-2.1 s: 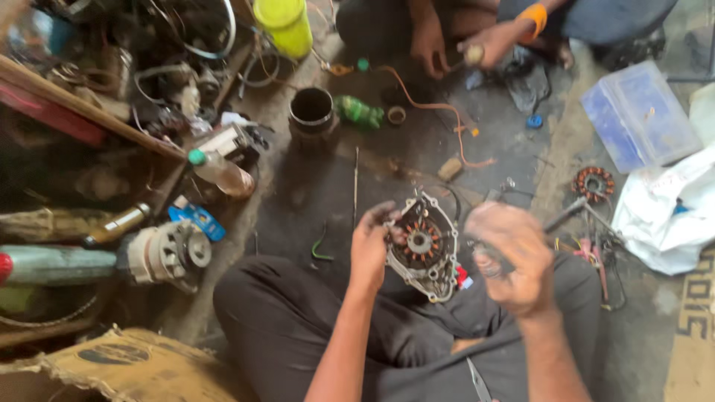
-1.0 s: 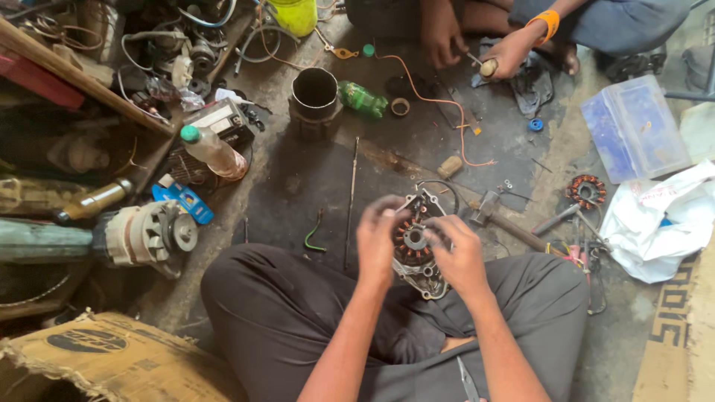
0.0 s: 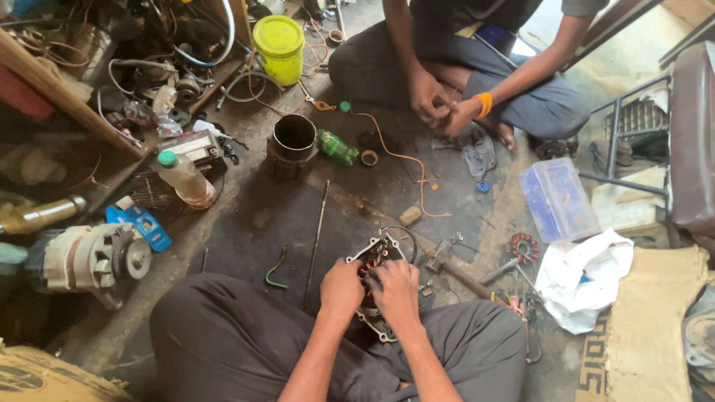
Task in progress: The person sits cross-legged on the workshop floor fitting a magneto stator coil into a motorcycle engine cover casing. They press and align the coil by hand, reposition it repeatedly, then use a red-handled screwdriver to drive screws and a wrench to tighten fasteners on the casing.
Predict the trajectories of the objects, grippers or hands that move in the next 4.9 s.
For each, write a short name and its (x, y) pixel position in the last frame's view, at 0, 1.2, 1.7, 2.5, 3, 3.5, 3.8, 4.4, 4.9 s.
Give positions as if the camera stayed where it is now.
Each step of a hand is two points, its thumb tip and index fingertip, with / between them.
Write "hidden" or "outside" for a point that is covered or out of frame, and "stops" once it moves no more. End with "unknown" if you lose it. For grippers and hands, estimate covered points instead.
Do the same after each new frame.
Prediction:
right hand: (369, 281)/(373, 271) (379, 284)/(385, 276) (381, 287)/(385, 274) (381, 286)/(389, 273) (382, 282)/(387, 278) (382, 283)/(384, 279) (404, 284)/(406, 275) (462, 325)/(472, 318) (381, 283)/(382, 274)

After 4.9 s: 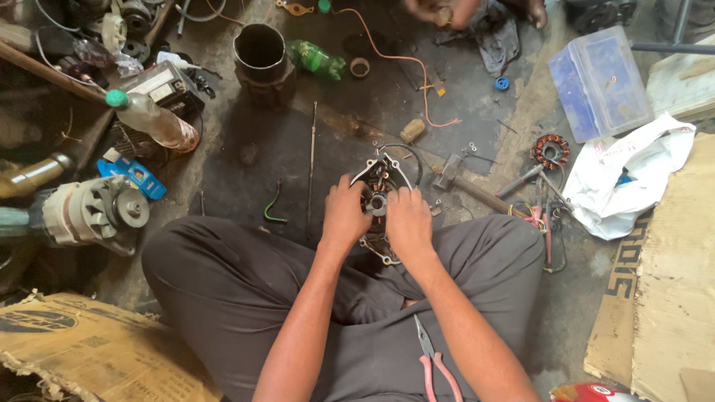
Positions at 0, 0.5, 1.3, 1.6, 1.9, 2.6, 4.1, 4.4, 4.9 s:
left hand: (365, 211)/(364, 192) (375, 202)/(366, 195) (376, 201)/(366, 187) (372, 201)/(366, 193) (372, 202)/(376, 194) (395, 204)/(387, 194) (385, 206)/(390, 191) (385, 208)/(387, 197) (395, 204)/(384, 193)
right hand: (393, 208)/(393, 198) (389, 208)/(395, 201) (392, 205)/(395, 202) (392, 202)/(396, 202) (422, 189)/(429, 186) (498, 213)/(516, 208) (495, 216)/(512, 209) stops

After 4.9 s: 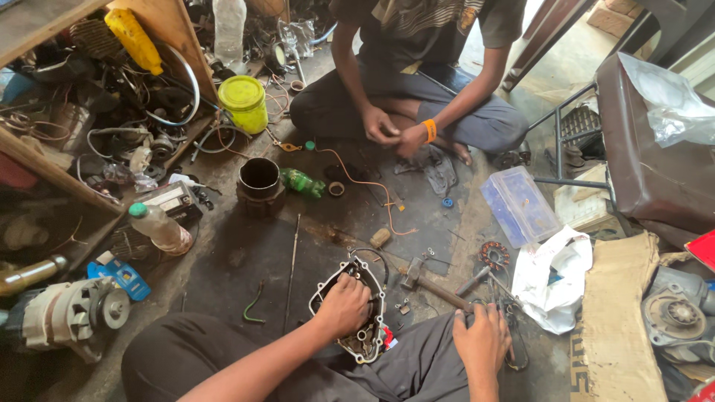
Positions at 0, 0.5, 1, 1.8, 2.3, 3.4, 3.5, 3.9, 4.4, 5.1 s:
left hand: (368, 304)/(357, 295) (365, 310)/(357, 298) (362, 300)/(352, 304) (381, 294)/(373, 300) (390, 306)/(383, 315) (389, 310)/(381, 308) (392, 313)/(383, 310) (396, 323)/(382, 321) (388, 308)/(380, 320) (393, 310)/(385, 319)
right hand: (459, 314)/(474, 308) (459, 315)/(474, 307) (460, 316)/(476, 307) (410, 305)/(403, 301) (396, 311)/(393, 316) (395, 313)/(390, 317) (400, 314)/(390, 317) (401, 317)/(392, 326) (394, 315)/(390, 321) (400, 313)/(400, 315)

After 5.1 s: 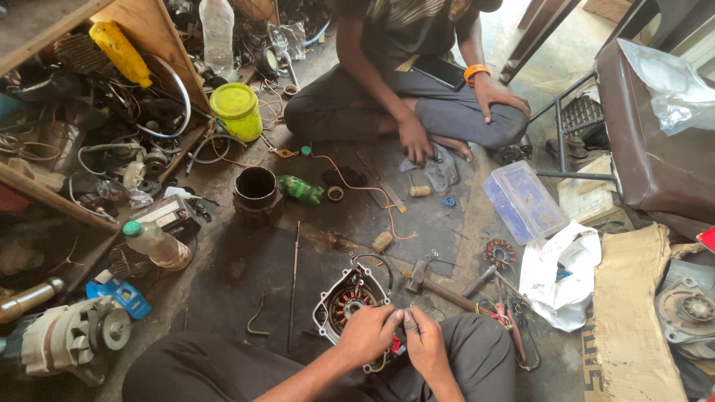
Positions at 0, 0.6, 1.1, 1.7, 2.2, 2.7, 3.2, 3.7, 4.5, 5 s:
small metal bolt: (403, 313) (373, 277) (366, 260) (375, 260) (401, 293) (402, 303) (393, 309) (400, 311) (395, 308) (394, 311)
left hand: (399, 314)/(391, 323) (376, 281)/(376, 288) (366, 264)/(367, 262) (373, 264)/(374, 257) (392, 297)/(395, 286) (396, 313)/(392, 306) (394, 298)/(389, 311) (398, 319)/(391, 317) (395, 304)/(389, 313) (393, 307)/(386, 321)
right hand: (406, 316)/(406, 318) (449, 279)/(449, 279) (500, 173)/(488, 179) (497, 325)/(516, 326) (415, 294)/(411, 290) (408, 307)/(409, 303) (396, 316)/(401, 310) (406, 315)/(406, 313) (397, 314)/(401, 315) (397, 316)/(400, 316)

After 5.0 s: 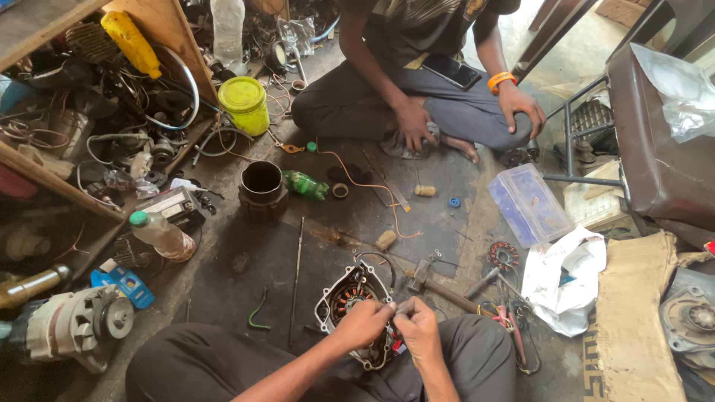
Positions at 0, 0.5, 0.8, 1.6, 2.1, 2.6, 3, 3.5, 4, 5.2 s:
left hand: (395, 305)/(386, 320) (395, 304)/(386, 321) (398, 322)/(393, 313) (400, 306)/(392, 315) (403, 315)/(392, 316) (402, 314)/(390, 314) (396, 325)/(392, 315) (395, 321)/(392, 311) (394, 319)/(387, 312) (393, 308)/(383, 310)

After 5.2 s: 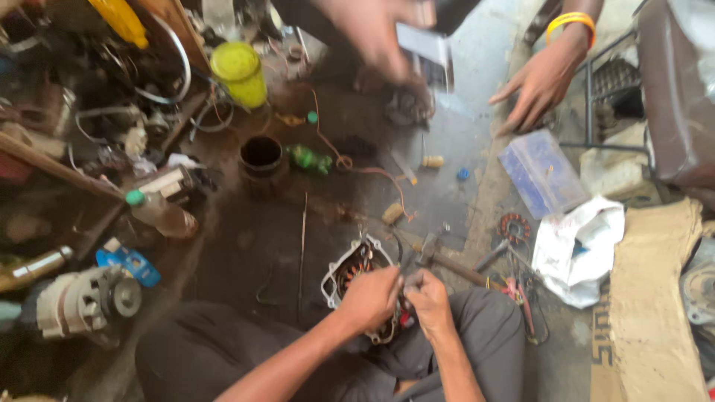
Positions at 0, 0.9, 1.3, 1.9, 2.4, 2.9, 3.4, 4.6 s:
small metal bolt: hidden (400, 288) (404, 286) (396, 262) (413, 280) hidden hidden hidden
left hand: (400, 282)/(391, 284) (396, 272)/(392, 299) (400, 275)/(401, 296) (392, 265)/(399, 267) (412, 278)/(414, 277) (450, 364)/(454, 340) (455, 367)/(454, 345) (369, 270)/(374, 266)
right hand: (406, 287)/(408, 285) (408, 294)/(412, 288) (410, 292)/(414, 287) (530, 309)/(513, 305) (497, 329)/(503, 319) (480, 355)/(470, 346) (485, 351)/(479, 347) (397, 288)/(390, 279)

